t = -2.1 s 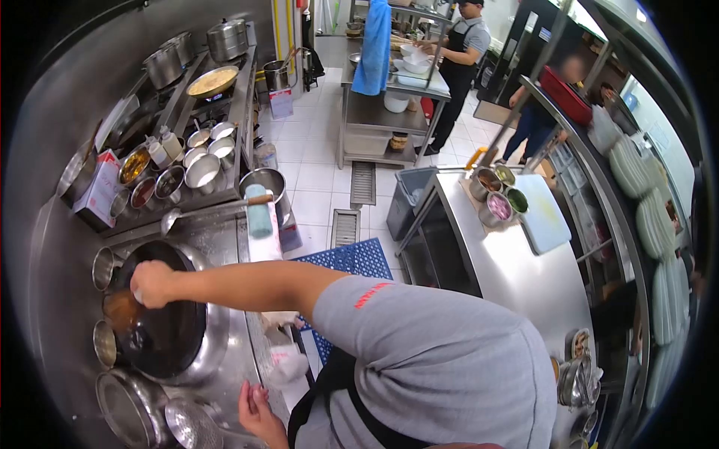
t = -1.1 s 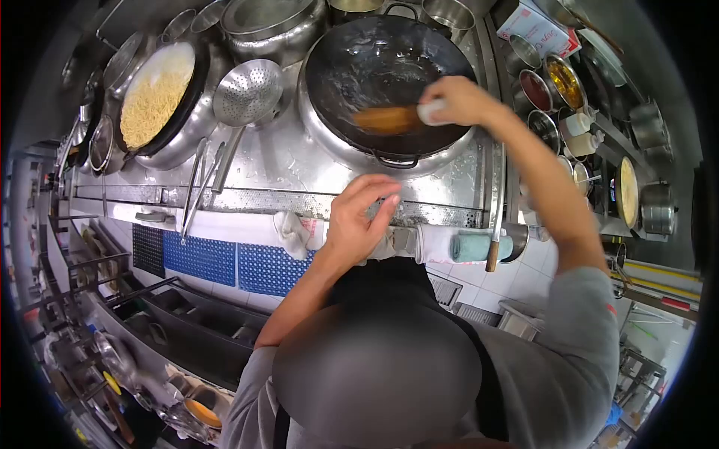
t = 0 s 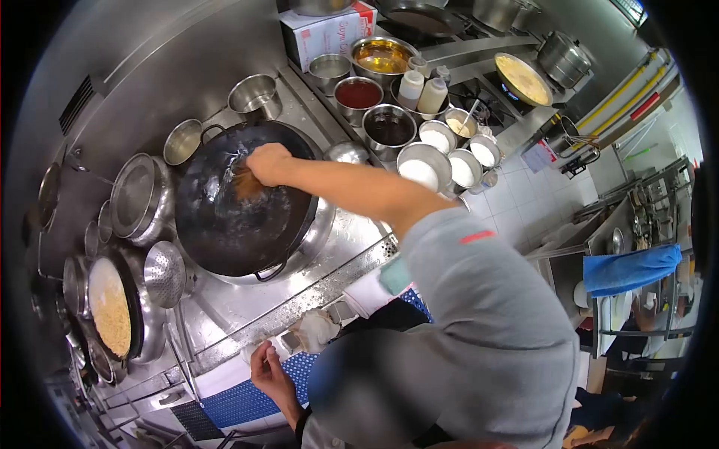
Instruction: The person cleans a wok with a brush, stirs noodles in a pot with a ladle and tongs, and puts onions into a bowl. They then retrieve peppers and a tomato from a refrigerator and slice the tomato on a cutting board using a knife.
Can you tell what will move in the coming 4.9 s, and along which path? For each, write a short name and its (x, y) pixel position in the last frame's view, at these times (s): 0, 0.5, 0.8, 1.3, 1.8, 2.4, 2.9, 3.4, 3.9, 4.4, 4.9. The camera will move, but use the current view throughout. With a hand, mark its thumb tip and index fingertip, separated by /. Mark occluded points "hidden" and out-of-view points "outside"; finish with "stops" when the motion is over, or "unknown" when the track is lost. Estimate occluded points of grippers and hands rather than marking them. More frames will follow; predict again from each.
bamboo wok brush: (248, 181) (290, 215) (209, 190) (314, 143) (368, 226) stops
empty black wok: (246, 200) (246, 200) (247, 198) (247, 205) (222, 218) (230, 217) (240, 199) (233, 196) stops
long steel ladle with wooden grip: (351, 155) (351, 155) (351, 155) (351, 155) (384, 196) (386, 195) (389, 182) (190, 236) (114, 303) (125, 328) (139, 314)
left hand: (269, 347)/(268, 342) (261, 296)/(254, 287) (291, 260)/(284, 265) (301, 283)/(293, 293) (277, 321)/(281, 335) (295, 286)/(289, 299) (291, 262)/(284, 268) (240, 373)/(237, 374) (315, 429)/(319, 430) (259, 421)/(263, 420) (282, 427)/(283, 426)
right hand: (260, 176)/(261, 172) (316, 215)/(301, 210) (222, 196)/(221, 191) (349, 192)/(350, 167) (407, 254)/(408, 243) (422, 266)/(423, 252) (429, 238)/(434, 236) (229, 302)/(219, 293) (125, 336)/(120, 329) (136, 358)/(124, 350) (144, 349)/(133, 340)

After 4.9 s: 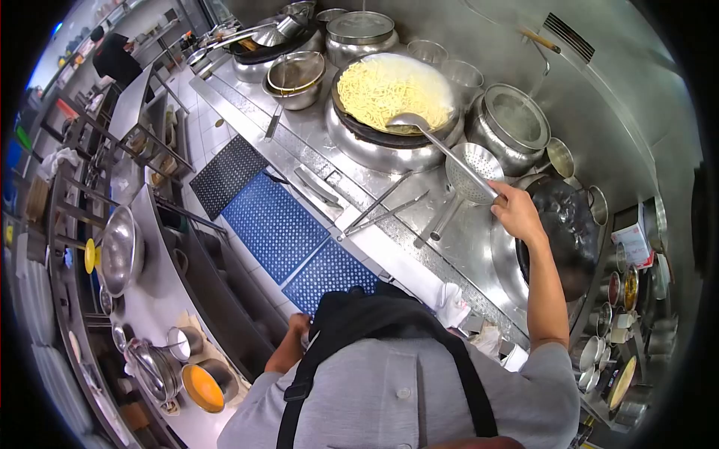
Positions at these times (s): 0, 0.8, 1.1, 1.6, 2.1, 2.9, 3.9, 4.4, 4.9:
long steel ladle with wooden grip: (449, 155) (456, 127) (449, 112) (389, 100) (415, 129) (393, 24) (515, 198) (529, 175) (539, 158)
left hand: (310, 318)/(309, 318) (309, 311)/(307, 316) (305, 324)/(303, 330) (274, 286)/(275, 288) (269, 262)/(270, 265) (271, 236)/(273, 238) (322, 260)/(314, 259) (433, 261)/(434, 261) (452, 290)/(448, 290)
right hand: (499, 209)/(493, 185) (499, 165)/(486, 146) (485, 147)/(474, 130) (408, 141)/(410, 127) (418, 181)/(428, 168) (392, 56)/(400, 46) (490, 247)/(509, 233) (551, 250)/(559, 239) (545, 179)/(543, 178)

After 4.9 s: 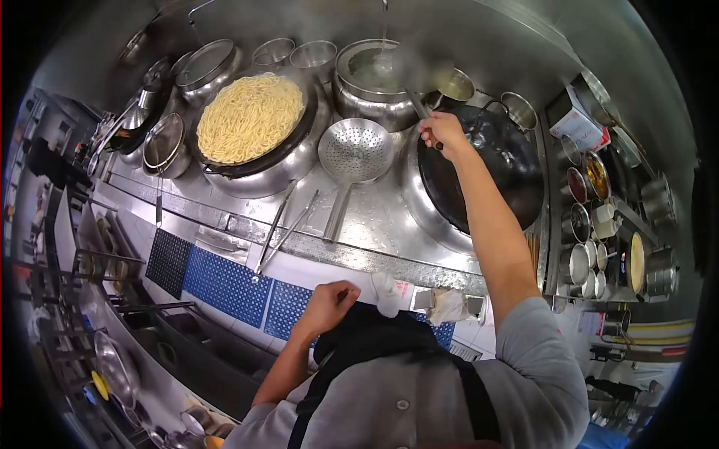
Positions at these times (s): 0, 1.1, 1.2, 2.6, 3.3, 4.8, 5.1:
bamboo wok brush: (535, 253) (535, 253) (535, 253) (480, 160) (469, 156) (552, 201) (605, 224)
empty black wok: (489, 171) (489, 171) (489, 171) (489, 171) (489, 171) (500, 186) (508, 191)
long steel ladle with wooden grip: (413, 99) (558, 240) (553, 251) (550, 260) stops
left hand: (357, 294)/(356, 293) (366, 289)/(365, 279) (367, 290)/(364, 278) (514, 251)/(519, 242) (330, 225)/(308, 217) (520, 264)/(510, 265) (528, 279)/(517, 284)
right hand: (422, 121)/(421, 120) (551, 296)/(562, 278) (550, 302)/(562, 284) (501, 183)/(500, 178) (494, 174)/(494, 166) (583, 238)/(584, 222) (611, 267)/(610, 254)

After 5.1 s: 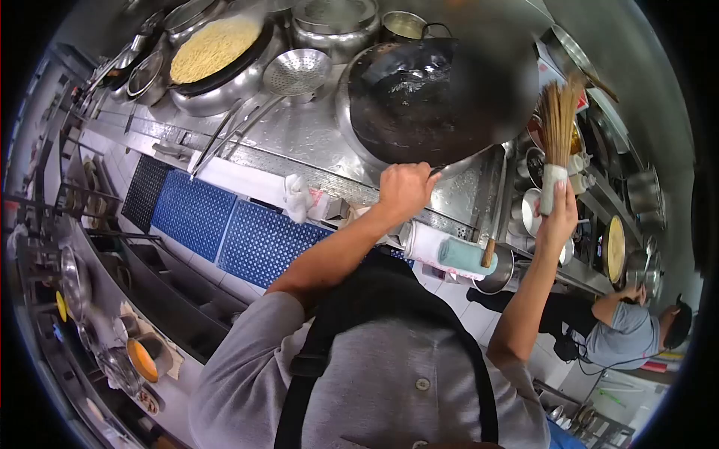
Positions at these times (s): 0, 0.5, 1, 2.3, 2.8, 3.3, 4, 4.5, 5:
bamboo wok brush: (556, 146) (564, 166) (521, 71) (429, 78) (411, 89) (396, 105) (475, 74) (490, 70) (435, 109)
empty black wok: (433, 101) (389, 59) (405, 98) (416, 98) stops
left hand: (438, 177)/(423, 181) (421, 130)/(404, 152) (422, 177)/(409, 178) (424, 162)/(418, 163) (431, 161)/(422, 162) (430, 161)/(422, 162) (428, 157)/(419, 159) (429, 155)/(423, 154) (425, 156)/(415, 158)
right hand: (561, 183)/(561, 173) (560, 210)/(560, 202) (539, 105)/(540, 92) (435, 95)/(431, 83) (437, 105)/(429, 91) (431, 119)/(417, 101) (484, 101)/(479, 85) (498, 97)/(493, 83) (456, 125)/(446, 102)

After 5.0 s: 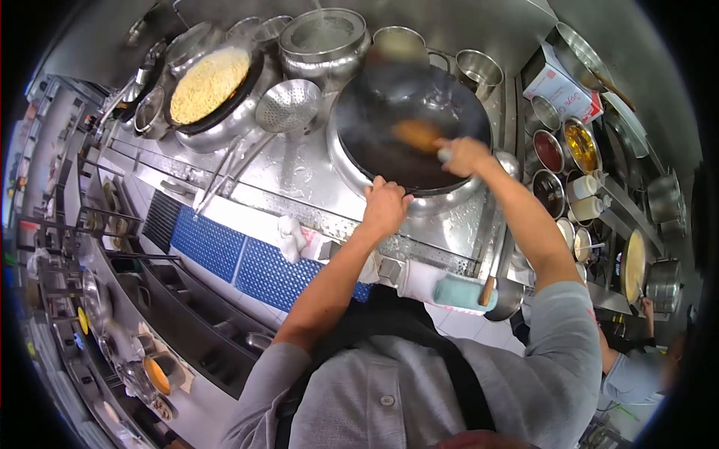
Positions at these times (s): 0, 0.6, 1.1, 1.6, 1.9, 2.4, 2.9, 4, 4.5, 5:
bamboo wok brush: (427, 139) (399, 168) (414, 162) (406, 154) (394, 133) (413, 99) (448, 107) (539, 168) (466, 246) (466, 246)
long steel ladle with wooden grip: (499, 233) (499, 233) (499, 233) (499, 233) (499, 233) (499, 233) (499, 233) (499, 233) (501, 227) (508, 199)
left hand: (410, 199)/(400, 201) (388, 203)/(390, 194) (409, 200)/(406, 199) (407, 200)/(404, 200) (409, 199)/(405, 199) (410, 199)/(407, 198) (413, 200)/(405, 198) (413, 201)/(407, 202) (360, 255)/(361, 244) (265, 328)/(265, 328)
right hand: (448, 158)/(436, 132) (443, 184)/(427, 158) (460, 173)/(450, 146) (452, 164)/(435, 141) (436, 138)/(428, 112) (424, 140)/(425, 116) (462, 143)/(458, 125) (525, 211)/(543, 189) (485, 277)/(495, 273) (504, 246)/(511, 248)

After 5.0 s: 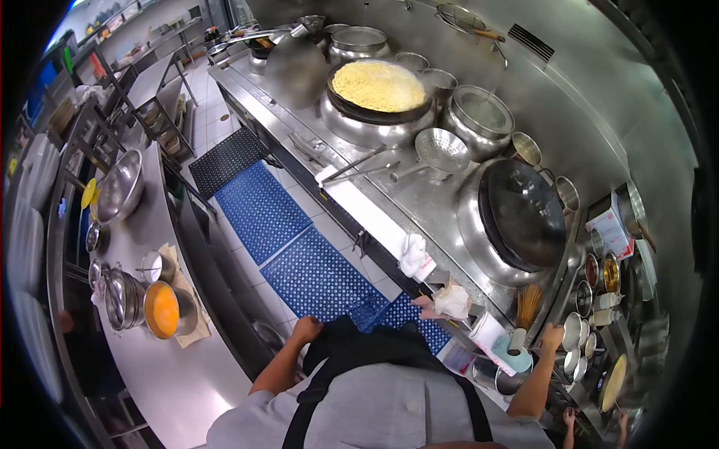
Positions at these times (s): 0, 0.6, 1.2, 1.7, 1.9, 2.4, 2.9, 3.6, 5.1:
long steel ladle with wooden grip: (561, 292) (443, 139) (386, 116) (381, 108) (382, 104) (389, 98) (387, 83) (368, 77) (378, 86)
left hand: (323, 325)/(319, 324) (297, 310)/(296, 316) (281, 289)/(281, 293) (256, 215)/(257, 219) (256, 213)/(258, 219) (255, 243)/(257, 247) (256, 228)/(258, 230) (256, 240)/(257, 244) (268, 244)/(267, 249)
right hand: (548, 324)/(550, 328) (453, 187)/(453, 177) (408, 149)/(411, 136) (394, 140)/(399, 126) (396, 137)/(400, 123) (404, 125)/(406, 113) (397, 104)/(401, 94) (371, 102)/(377, 96) (387, 120)/(393, 110)

